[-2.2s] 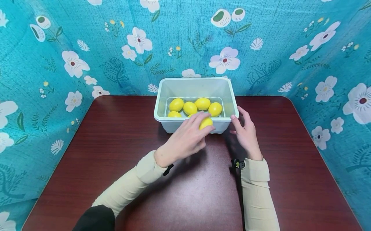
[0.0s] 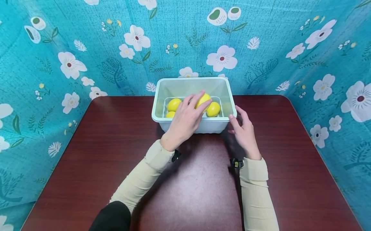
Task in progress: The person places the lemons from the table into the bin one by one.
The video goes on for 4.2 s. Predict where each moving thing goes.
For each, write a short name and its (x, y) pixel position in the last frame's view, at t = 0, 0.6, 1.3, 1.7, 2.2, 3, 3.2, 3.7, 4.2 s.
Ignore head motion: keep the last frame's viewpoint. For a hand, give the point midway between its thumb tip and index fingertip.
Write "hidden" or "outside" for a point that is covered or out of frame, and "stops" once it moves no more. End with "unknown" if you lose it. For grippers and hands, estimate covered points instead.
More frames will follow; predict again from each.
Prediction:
yellow lemon: (203, 102) (203, 102) (205, 105) (200, 112) stops
left hand: (210, 106) (210, 106) (210, 107) (202, 105) (181, 109) (148, 124) (143, 125) (142, 118) (148, 122)
right hand: (236, 111) (235, 110) (235, 110) (236, 110) (236, 110) (237, 110) (239, 109) (225, 120) (225, 126)

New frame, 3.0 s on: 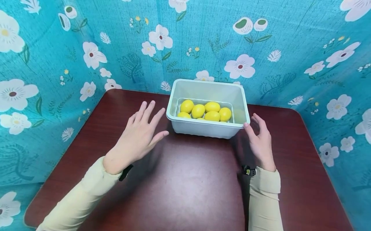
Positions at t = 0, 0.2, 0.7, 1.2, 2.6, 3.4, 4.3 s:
yellow lemon: (212, 117) (212, 117) (212, 117) (212, 117) (212, 117) (209, 109) (210, 114)
yellow lemon: (187, 107) (187, 107) (187, 107) (187, 107) (187, 107) (181, 100) hidden
yellow lemon: (198, 111) (198, 111) (198, 111) (198, 111) (198, 111) (195, 104) (196, 117)
yellow lemon: (212, 107) (212, 107) (212, 107) (212, 107) (212, 107) (210, 96) hidden
yellow lemon: (225, 114) (225, 114) (225, 114) (225, 114) (225, 114) (224, 104) hidden
yellow lemon: hidden hidden hidden hidden (225, 122) (219, 118) (216, 113)
left hand: (168, 122) (163, 123) (164, 116) (170, 121) (172, 114) (169, 121) (173, 120)
right hand: (254, 119) (257, 118) (243, 127) (242, 133) (250, 121) (240, 131) (238, 124)

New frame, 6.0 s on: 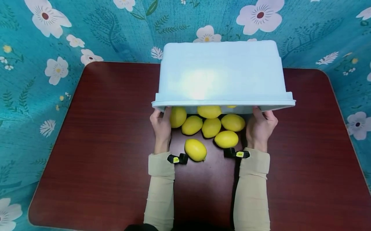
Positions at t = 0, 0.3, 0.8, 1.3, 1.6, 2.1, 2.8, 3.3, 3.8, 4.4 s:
pale blue plastic bin: (223, 78) (223, 77) (244, 72) (266, 58) (247, 69) (227, 67) (221, 69) (221, 69) (221, 69) (218, 71)
yellow lemon: (209, 110) (201, 114) (193, 114) stops
yellow lemon: (231, 105) (222, 111) (215, 117) stops
yellow lemon: (192, 125) (192, 138) stops
yellow lemon: (233, 122) (237, 125) (237, 125) (237, 125) (237, 125) (237, 125) (245, 121) (239, 121) stops
right hand: (258, 101) (260, 101) (278, 102) (286, 102) (279, 102) (269, 99) (262, 108) (268, 102) (267, 96) (270, 99)

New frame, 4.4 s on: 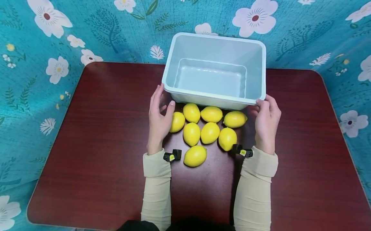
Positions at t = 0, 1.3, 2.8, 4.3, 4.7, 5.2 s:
yellow lemon: (195, 156) (195, 156) (195, 156) (195, 156) (198, 157) (181, 170)
left hand: (171, 94) (173, 117) (176, 106) outside (210, 177) (187, 177)
right hand: (264, 98) (246, 117) (250, 110) (282, 150) (278, 148) (269, 144)

